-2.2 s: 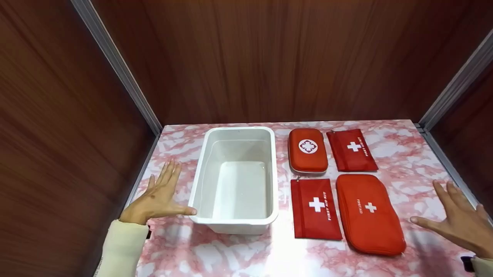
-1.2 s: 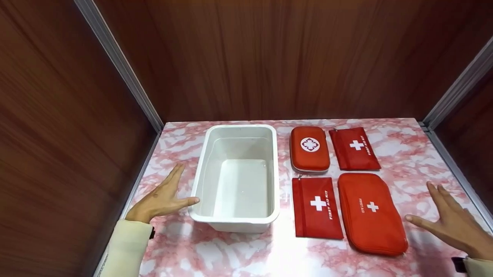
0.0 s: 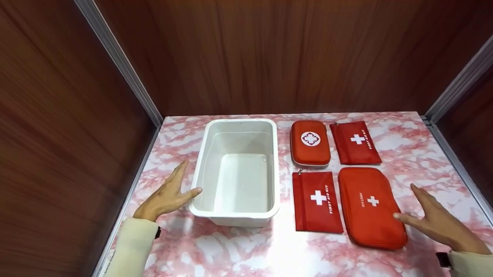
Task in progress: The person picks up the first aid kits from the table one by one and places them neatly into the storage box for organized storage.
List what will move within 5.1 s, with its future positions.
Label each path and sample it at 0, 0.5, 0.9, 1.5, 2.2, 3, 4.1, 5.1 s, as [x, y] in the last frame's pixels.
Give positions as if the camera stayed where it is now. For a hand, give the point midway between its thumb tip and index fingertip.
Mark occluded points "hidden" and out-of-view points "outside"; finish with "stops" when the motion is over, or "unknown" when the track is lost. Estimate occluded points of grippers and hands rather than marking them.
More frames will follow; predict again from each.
right hand: [406, 195] [403, 196] [402, 197] [396, 198] [393, 201] [389, 200] [393, 201] [388, 198]

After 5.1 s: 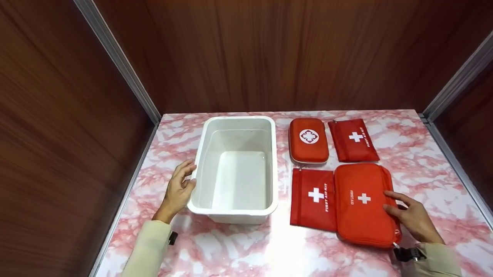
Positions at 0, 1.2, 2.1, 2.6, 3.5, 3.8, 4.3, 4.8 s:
large orange-red first aid bag: [366, 204] [368, 194] [369, 181] [366, 176] [352, 166] [348, 164] [344, 159] [337, 156]
right hand: [386, 195] [392, 187] [396, 176] [395, 170] [381, 160] [376, 157] [373, 152] [367, 148]

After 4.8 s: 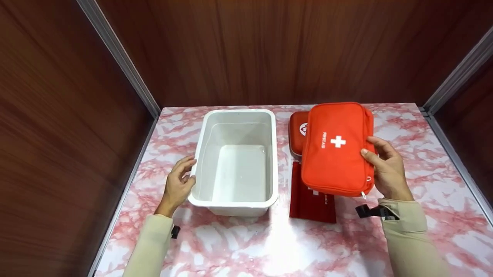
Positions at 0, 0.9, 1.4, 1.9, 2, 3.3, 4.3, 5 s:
large orange-red first aid bag: [337, 148] [317, 145] [307, 144] [295, 144] [293, 144] [268, 153] [235, 171] [235, 171]
right hand: [367, 141] [345, 136] [334, 135] [321, 134] [319, 134] [293, 137] [307, 139] [317, 145]

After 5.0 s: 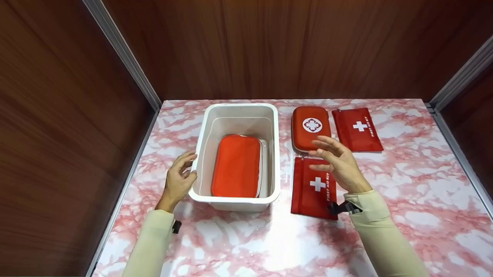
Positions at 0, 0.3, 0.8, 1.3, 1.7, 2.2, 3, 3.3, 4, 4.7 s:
right hand: [321, 141] [323, 143] [328, 146] [334, 151] [335, 154] [335, 159] [337, 165] [339, 167] [332, 173] [329, 177]

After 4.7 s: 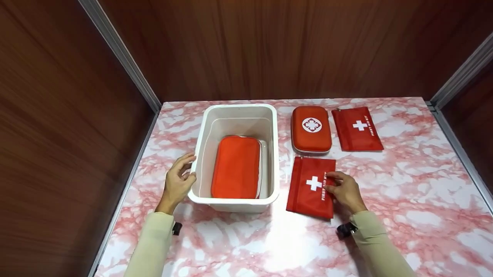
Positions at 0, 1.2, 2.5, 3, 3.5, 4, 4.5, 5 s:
flat red first aid pouch: [311, 187] [316, 178] [316, 156] [315, 150] [310, 145] [303, 143] [293, 145] [283, 146]
right hand: [329, 177] [333, 164] [337, 142] [337, 135] [333, 129] [325, 127] [313, 129] [301, 128]

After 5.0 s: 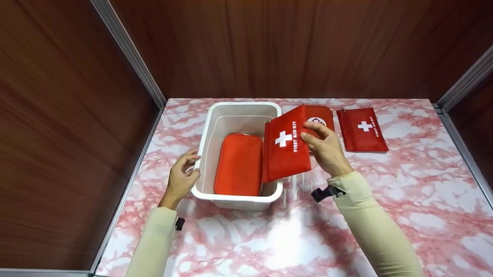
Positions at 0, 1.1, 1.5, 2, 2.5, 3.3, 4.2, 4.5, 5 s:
flat red first aid pouch: [287, 145] [266, 157] stops
right hand: [306, 127] [310, 129] [315, 128] [321, 128] [325, 129] [333, 134] [336, 135] stops

